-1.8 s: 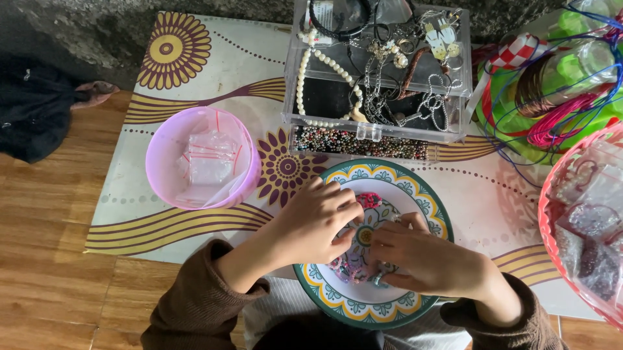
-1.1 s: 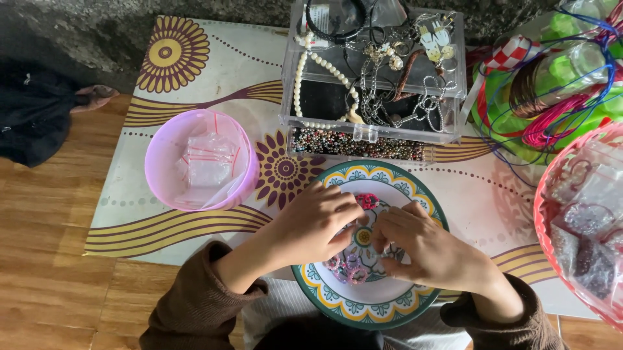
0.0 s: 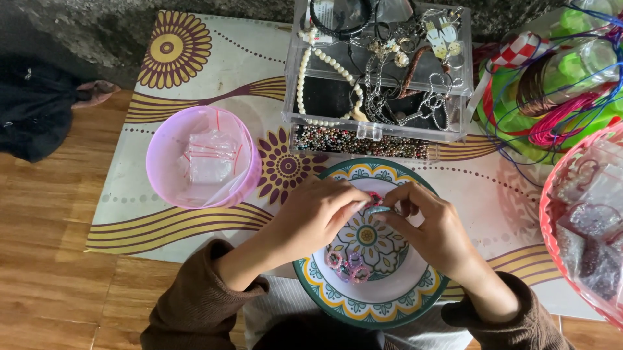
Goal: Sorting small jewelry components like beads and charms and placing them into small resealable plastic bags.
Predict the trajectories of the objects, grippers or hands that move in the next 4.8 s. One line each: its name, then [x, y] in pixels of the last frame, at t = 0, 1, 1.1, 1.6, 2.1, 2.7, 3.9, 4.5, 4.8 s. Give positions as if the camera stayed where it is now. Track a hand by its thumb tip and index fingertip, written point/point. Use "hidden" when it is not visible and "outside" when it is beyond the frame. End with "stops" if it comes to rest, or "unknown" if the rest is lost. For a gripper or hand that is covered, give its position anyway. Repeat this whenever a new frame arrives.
teal beaded ring: [378, 210] [368, 233] stops
light pink beaded ring: [334, 260] [334, 260] [334, 260] [336, 261] [352, 241] [373, 214] [341, 214] [401, 187] [386, 191]
pale pink and white beaded ring: hidden [345, 216] [345, 216] [345, 216] [345, 216] [345, 216] [338, 200] [341, 209] [341, 212]
left hand: [358, 205]/[365, 202] [355, 193]/[358, 181] [353, 193]/[358, 180] [350, 191]/[355, 185] [350, 195]/[353, 189] [347, 187]/[352, 181] [328, 198]/[328, 195] [331, 202]/[330, 204] [335, 203]/[331, 205]
right hand: [380, 221]/[386, 206] [365, 227]/[364, 210] [371, 222]/[365, 205] [356, 266]/[336, 254] [358, 274]/[345, 257] [381, 222]/[377, 211] [352, 221]/[354, 217] [399, 201]/[403, 190] [387, 204]/[388, 194]

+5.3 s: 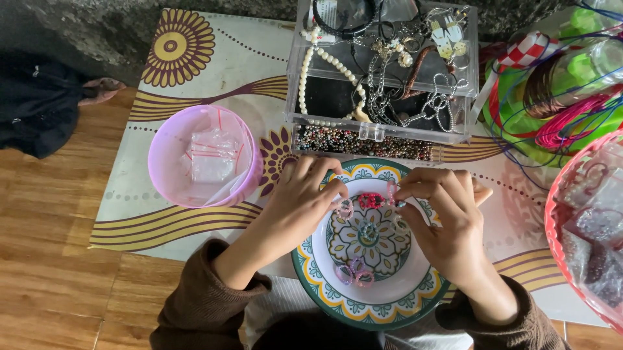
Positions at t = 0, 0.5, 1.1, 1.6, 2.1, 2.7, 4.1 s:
light pink beaded ring: [391, 192] [369, 208] [359, 202] [358, 208] [360, 207] [361, 206] hidden
bright pink beaded ring: [364, 279] [364, 279] [367, 278] [361, 285] [359, 255] [358, 254] [348, 240]
left hand: [333, 200]/[337, 197] [364, 218]/[367, 213] [353, 210]/[350, 210] [355, 210]/[346, 213] [352, 208]/[349, 207] [356, 208]/[350, 206] [349, 194]/[344, 192]
right hand: [396, 199]/[395, 193] [376, 217]/[372, 215] [377, 269]/[377, 266] [360, 286]/[364, 280] [369, 258]/[366, 253] [363, 250]/[365, 245] [351, 237]/[353, 231]

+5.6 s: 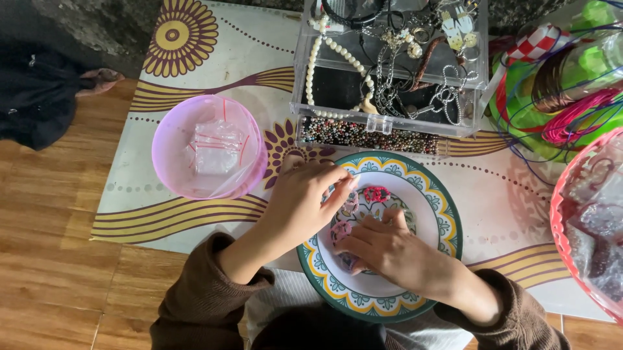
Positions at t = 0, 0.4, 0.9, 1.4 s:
left hand: [352, 179]/[347, 183] [354, 179]/[347, 184] [358, 193]/[354, 192] [364, 201]/[361, 199]
right hand: [349, 267]/[339, 247] [381, 265]/[374, 248] [399, 268]/[399, 261] [386, 272]/[386, 270]

